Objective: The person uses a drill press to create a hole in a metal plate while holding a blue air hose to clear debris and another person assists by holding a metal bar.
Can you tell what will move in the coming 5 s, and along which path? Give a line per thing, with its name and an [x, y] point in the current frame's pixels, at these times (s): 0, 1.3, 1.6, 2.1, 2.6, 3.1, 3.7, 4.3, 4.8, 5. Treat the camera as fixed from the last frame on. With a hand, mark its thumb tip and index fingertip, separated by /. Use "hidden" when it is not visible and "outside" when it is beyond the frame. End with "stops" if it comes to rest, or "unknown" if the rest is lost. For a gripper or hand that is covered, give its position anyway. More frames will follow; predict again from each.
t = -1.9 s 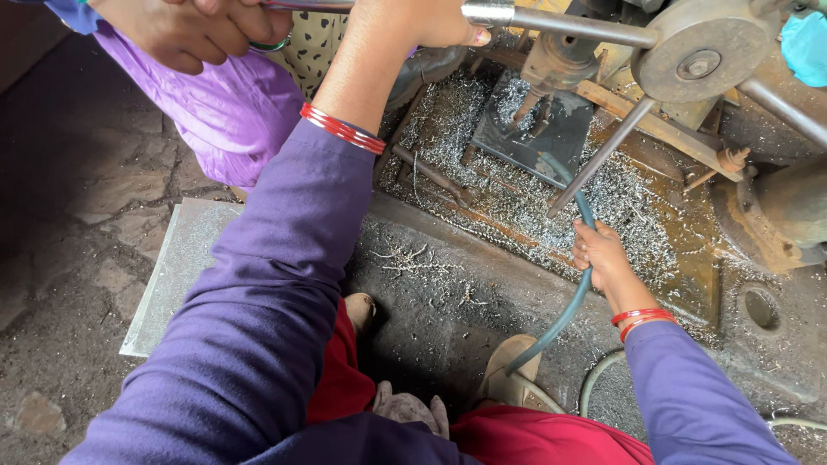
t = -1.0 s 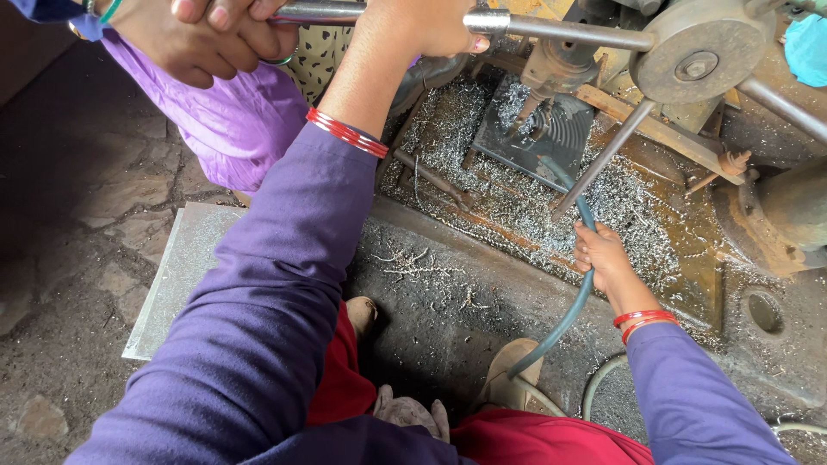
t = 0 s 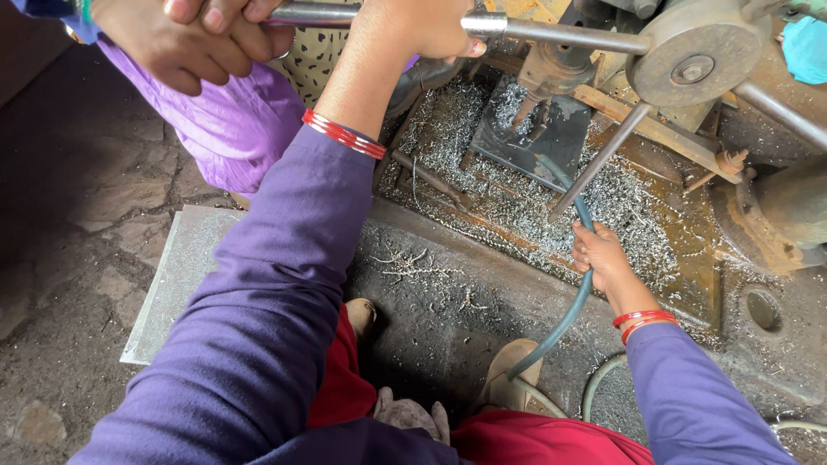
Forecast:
steel extension bar: [341, 15] [341, 28] [341, 28] [341, 31] [338, 38] [338, 45] [337, 52] [329, 60] [334, 62] [337, 59]
left hand: [480, 50]/[453, 31] [482, 64]/[449, 64] [480, 64]/[449, 65] [477, 68]/[451, 68] [474, 73]/[452, 68] [469, 81]/[447, 63] [470, 84]/[456, 81] [470, 84]/[462, 90] [473, 85]/[467, 92] [477, 84]/[469, 92]

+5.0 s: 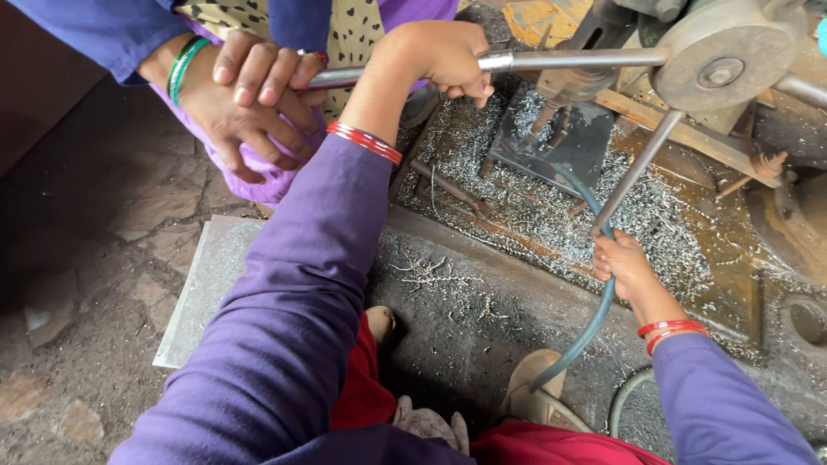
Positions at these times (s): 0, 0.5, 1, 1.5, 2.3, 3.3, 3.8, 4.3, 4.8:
right hand: [593, 234]/[595, 240] [594, 235]/[595, 239] [592, 235]/[591, 236] [577, 225]/[585, 234] [582, 224]/[587, 231] [580, 225]/[588, 235] [581, 223]/[588, 232] [573, 227]/[577, 234] [573, 226]/[577, 233]

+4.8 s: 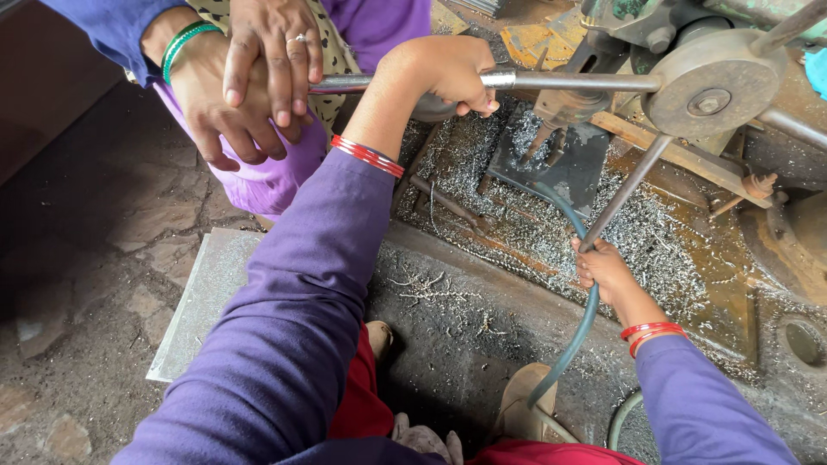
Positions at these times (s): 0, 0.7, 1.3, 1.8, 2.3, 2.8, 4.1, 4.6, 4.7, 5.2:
steel extension bar: [354, 84] [358, 85] [356, 91] [350, 90] [339, 93] stops

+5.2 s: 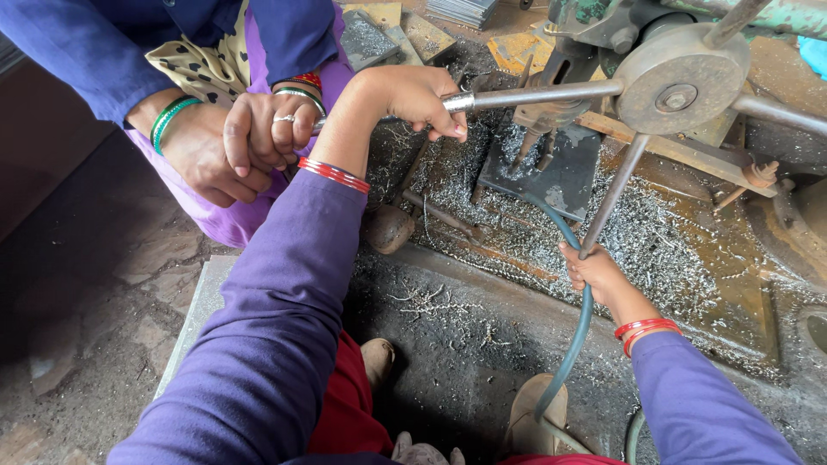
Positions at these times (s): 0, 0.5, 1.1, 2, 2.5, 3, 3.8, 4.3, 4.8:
blue hose: [587, 297] [587, 298] [587, 298] [595, 297] [611, 287] [608, 294] stops
steel extension bar: [320, 124] [384, 115] [386, 120] [386, 124] [386, 125] [386, 125] [394, 126] stops
right hand: [559, 245]/[569, 255] [559, 245]/[568, 255] [562, 243]/[573, 255] [567, 241]/[573, 255] [630, 207]/[579, 239] [571, 239]/[585, 256] [579, 240]/[585, 248] stops

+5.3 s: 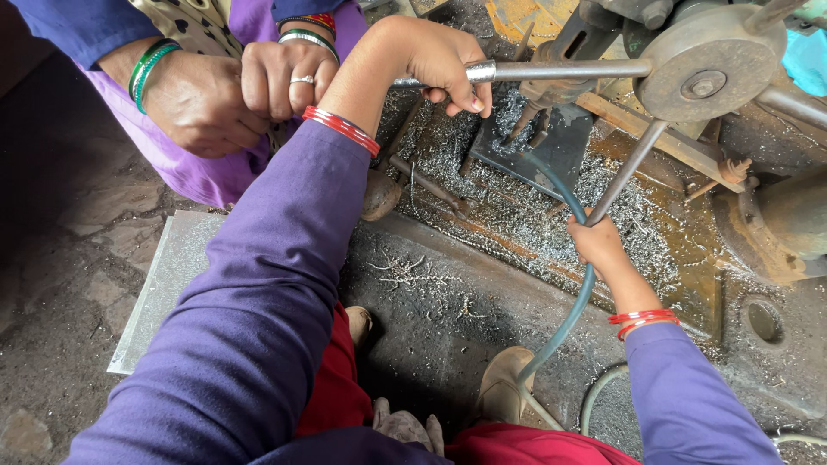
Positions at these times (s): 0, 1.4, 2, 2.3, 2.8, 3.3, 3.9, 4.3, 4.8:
steel extension bar: [402, 81] [401, 84] [379, 80] [378, 86] [375, 92] [375, 96] stops
left hand: [473, 109]/[483, 112] [472, 112]/[482, 114] [516, 79]/[492, 65] [507, 76]/[496, 71] [527, 99]/[504, 85] [525, 101]/[508, 87] stops

